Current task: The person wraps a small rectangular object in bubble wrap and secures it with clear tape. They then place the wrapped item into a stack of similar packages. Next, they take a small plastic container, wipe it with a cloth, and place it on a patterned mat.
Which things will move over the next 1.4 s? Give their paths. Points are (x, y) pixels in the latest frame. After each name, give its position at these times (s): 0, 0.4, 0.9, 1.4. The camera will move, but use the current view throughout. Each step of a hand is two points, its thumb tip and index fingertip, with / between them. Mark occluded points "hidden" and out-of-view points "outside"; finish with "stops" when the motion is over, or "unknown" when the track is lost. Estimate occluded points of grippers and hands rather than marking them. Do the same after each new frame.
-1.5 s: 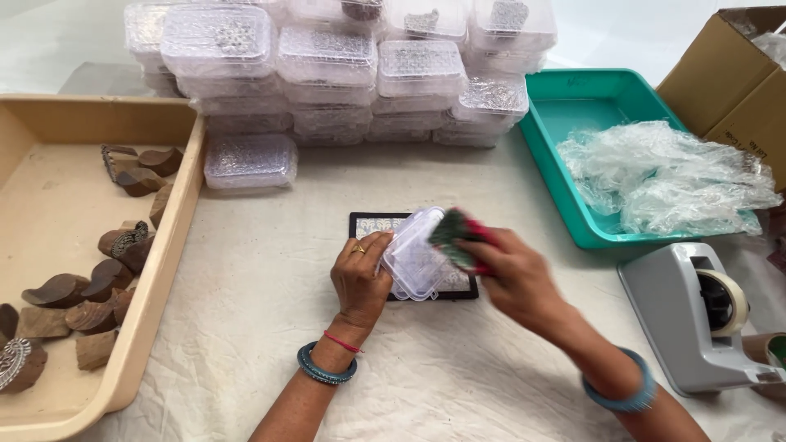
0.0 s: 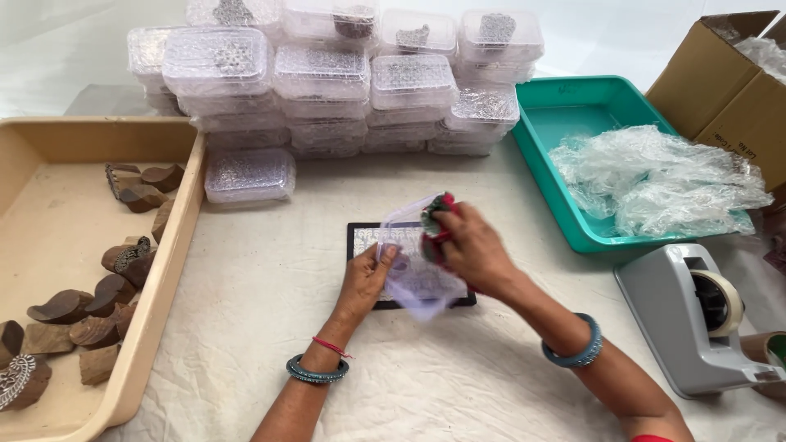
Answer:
red and green cloth: (437, 226) (440, 236) (404, 252) (542, 272)
left hand: (394, 251)/(404, 252) (401, 259)/(409, 256) (388, 255)/(391, 277) (365, 237)/(386, 239)
right hand: (449, 240)/(442, 210) (434, 234)/(438, 214) (414, 279)/(406, 262) (545, 269)/(556, 246)

